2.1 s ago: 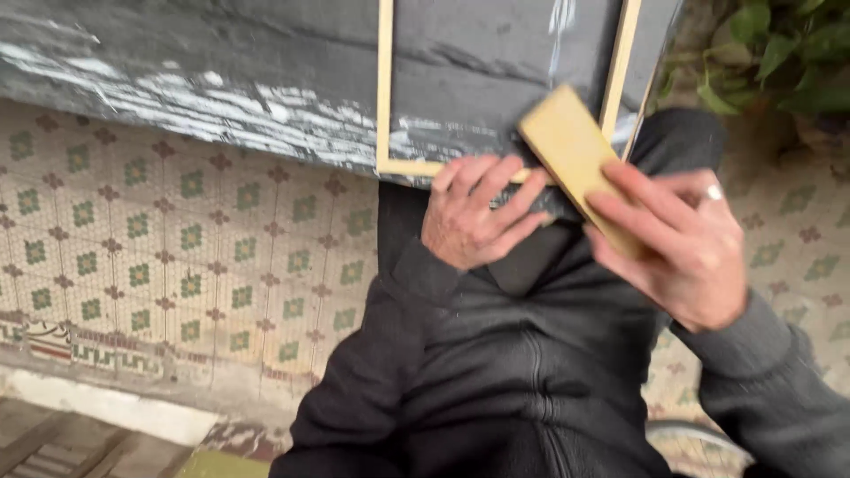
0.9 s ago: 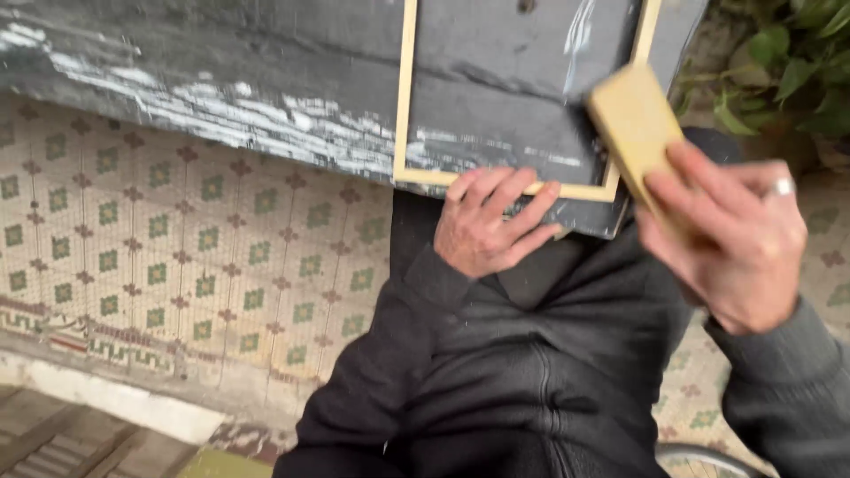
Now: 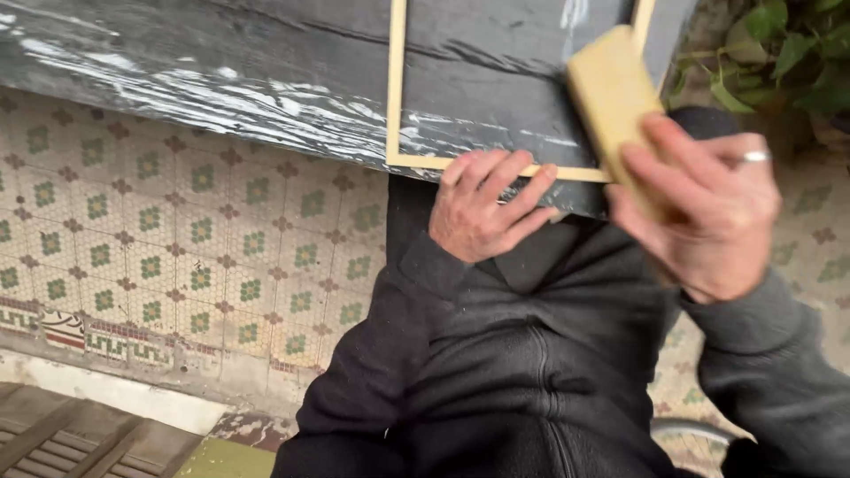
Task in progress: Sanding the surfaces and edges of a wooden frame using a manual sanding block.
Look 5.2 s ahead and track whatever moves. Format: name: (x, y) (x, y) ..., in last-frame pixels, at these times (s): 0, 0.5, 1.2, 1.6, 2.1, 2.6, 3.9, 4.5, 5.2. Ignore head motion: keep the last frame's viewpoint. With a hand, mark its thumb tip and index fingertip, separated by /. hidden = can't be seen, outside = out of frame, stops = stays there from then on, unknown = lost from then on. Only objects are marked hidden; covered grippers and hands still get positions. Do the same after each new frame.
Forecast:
wooden sanding block: (627, 130) (660, 155) (594, 166) (640, 150) (612, 143) (659, 152) (596, 198) (613, 196) (644, 133)
rectangular wooden frame: (515, 60) (523, 44) (509, 58) (523, 47) (518, 63) stops
left hand: (552, 217)/(553, 177) (553, 210)/(553, 173) (549, 214)/(551, 174) (548, 214)/(539, 181) (549, 216)/(541, 183) (547, 215)/(537, 186) (548, 215)/(535, 184) (551, 214)/(536, 181) (547, 221)/(532, 190)
right hand: (631, 204)/(641, 158) (641, 227)/(647, 185) (613, 221)/(622, 181) (630, 217)/(638, 172) (621, 207)/(639, 165) (646, 237)/(646, 192) (622, 251)/(623, 209) (632, 255)/(624, 215) (654, 210)/(662, 168)

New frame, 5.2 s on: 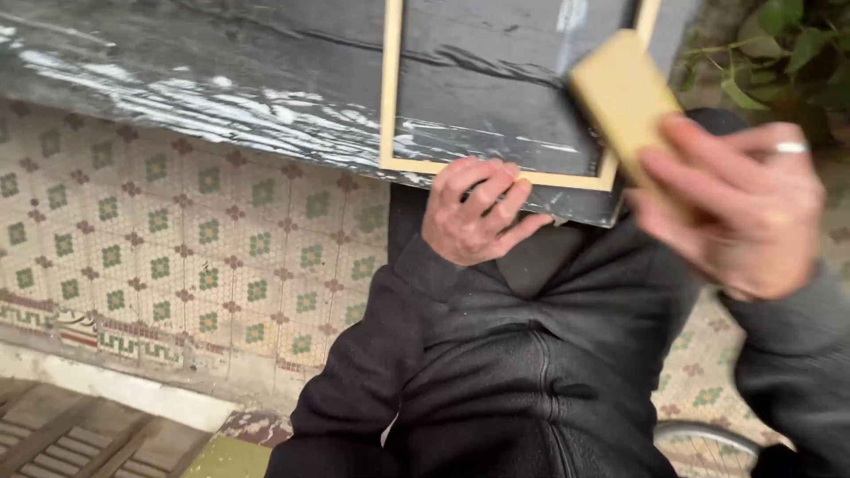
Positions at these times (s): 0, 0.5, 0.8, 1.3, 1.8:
wooden sanding block: (640, 130) (657, 158) (661, 154) (648, 217) (827, 220)
rectangular wooden frame: (511, 60) (521, 30) (523, 31) (519, 27) (526, 39)
left hand: (543, 221)/(527, 191) (548, 213)/(530, 181) (548, 217)/(532, 185) (547, 220)/(530, 189) (609, 238)/(620, 183)
right hand: (653, 210)/(660, 166) (654, 228)/(650, 186) (658, 236)/(653, 186) (671, 280)/(674, 238) outside/(832, 152)

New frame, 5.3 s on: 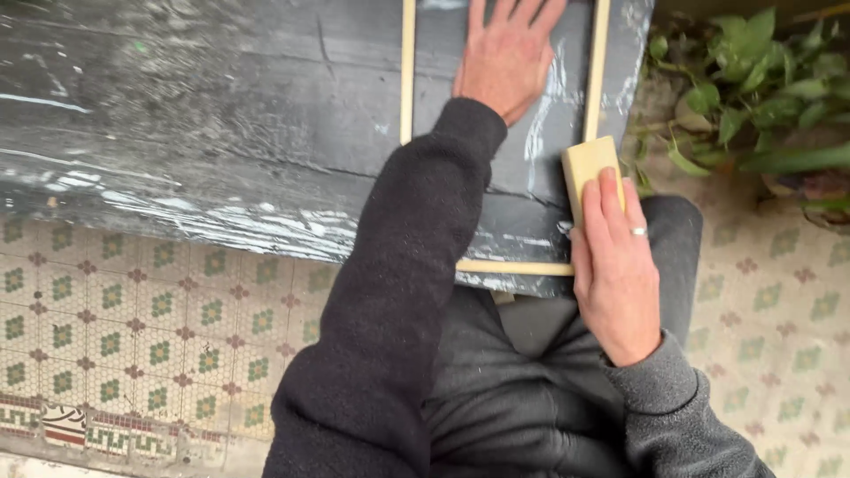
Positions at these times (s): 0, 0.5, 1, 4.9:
wooden sanding block: (598, 206) (608, 125) (604, 87) (604, 239)
left hand: (549, 41)/outside (544, 43)/outside (548, 42)/(558, 2) (546, 62)/(564, 11)
right hand: (581, 220)/(594, 169) (587, 150)/(604, 98) (601, 89)/(627, 37) (581, 266)/(600, 216)

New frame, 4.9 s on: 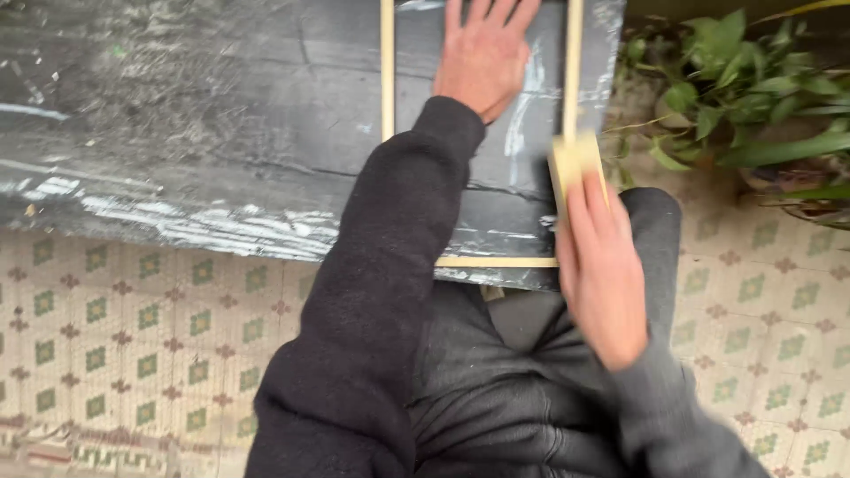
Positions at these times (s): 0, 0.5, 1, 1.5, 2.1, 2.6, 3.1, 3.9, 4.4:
wooden sanding block: (582, 199) (586, 270) (722, 170) (718, 237) (634, 128) (595, 109) (585, 236) (596, 174) (595, 180)
rectangular wooden frame: (478, 113) (479, 123) (480, 132) (488, 144) (449, 155) (422, 152) (429, 155) stops
right hand: (562, 228)/(576, 177) (570, 284)/(576, 242) (711, 197)/(736, 161) (709, 248)/(741, 207) (617, 169)/(627, 111) (575, 163)/(583, 102) (567, 263)/(569, 208) (574, 207)/(577, 151) (577, 220)/(579, 157)

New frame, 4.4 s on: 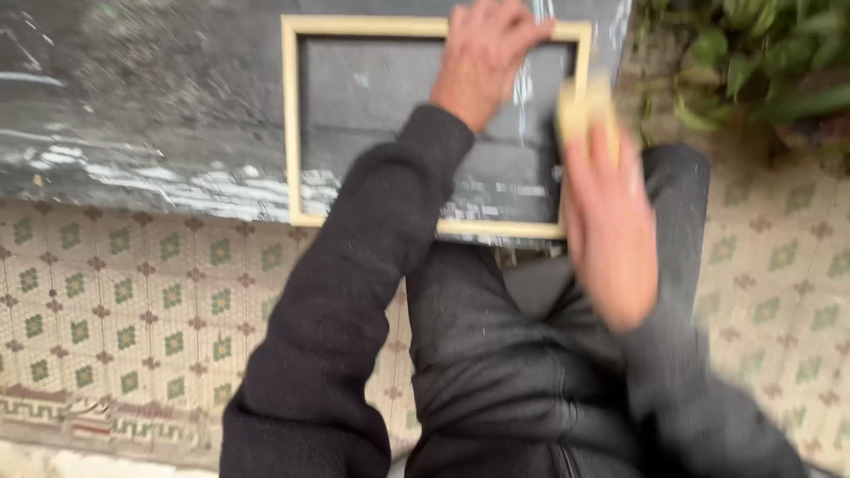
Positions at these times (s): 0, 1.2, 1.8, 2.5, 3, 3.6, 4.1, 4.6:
wooden sanding block: (591, 146) (587, 153) (584, 220) (589, 223) (579, 160) (707, 211) (710, 143) (579, 54)
rectangular wooden frame: (433, 127) (432, 127) (432, 130) (434, 133) (426, 134) (435, 143) (480, 97) (465, 85)
left hand: (528, 39)/(548, 13) (521, 49)/(543, 23) (522, 47)/(547, 19) (526, 49)/(551, 23) (525, 58)/(540, 36) (459, 58)/(464, 25) (389, 67)/(379, 19) outside
right hand: (574, 189)/(574, 122) (566, 196)/(565, 136) (565, 233)/(568, 176) (573, 243)/(572, 182) (564, 202)/(561, 144) (691, 221)/(725, 178) (688, 147)/(727, 82) (562, 105)/(556, 33)

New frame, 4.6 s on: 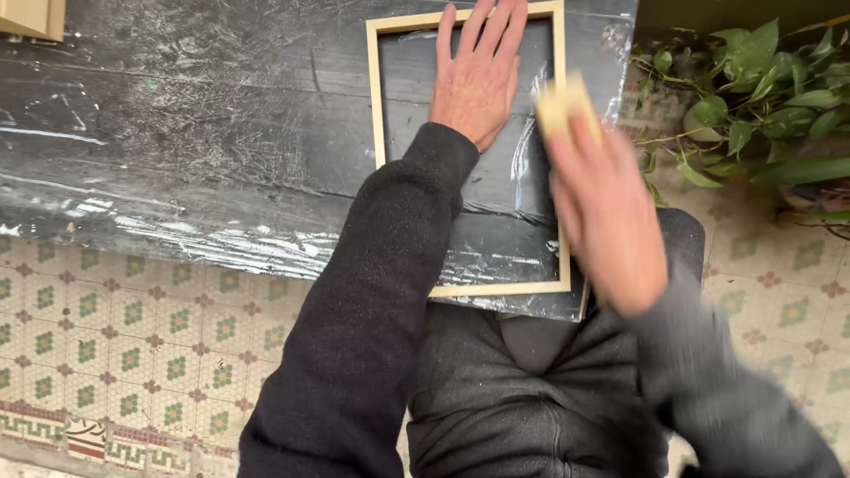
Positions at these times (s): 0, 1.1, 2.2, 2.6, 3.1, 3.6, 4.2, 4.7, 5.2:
wooden sanding block: (578, 146) (575, 97) (563, 136) (563, 121) (564, 75) (563, 197) (562, 115) (574, 82) (570, 109)
rectangular wooden frame: (473, 153) (480, 173) (471, 167) (474, 168) (474, 154) (469, 163) stops
left hand: (512, 60)/outside (510, 97)/(522, 30) (500, 90)/(511, 23) (505, 94)/(514, 25) (504, 72)/(516, 7) (499, 82)/(513, 13) (503, 92)/(511, 28) (511, 82)/(525, 22) (508, 82)/(517, 25)
right hand: (561, 189)/(557, 127) (558, 124)/(564, 70) (544, 162)/(545, 109) (544, 145)/(546, 92) (548, 123)/(552, 70) (545, 231)/(547, 175) (547, 147)/(546, 92) (560, 120)/(561, 65) (557, 144)/(554, 88)

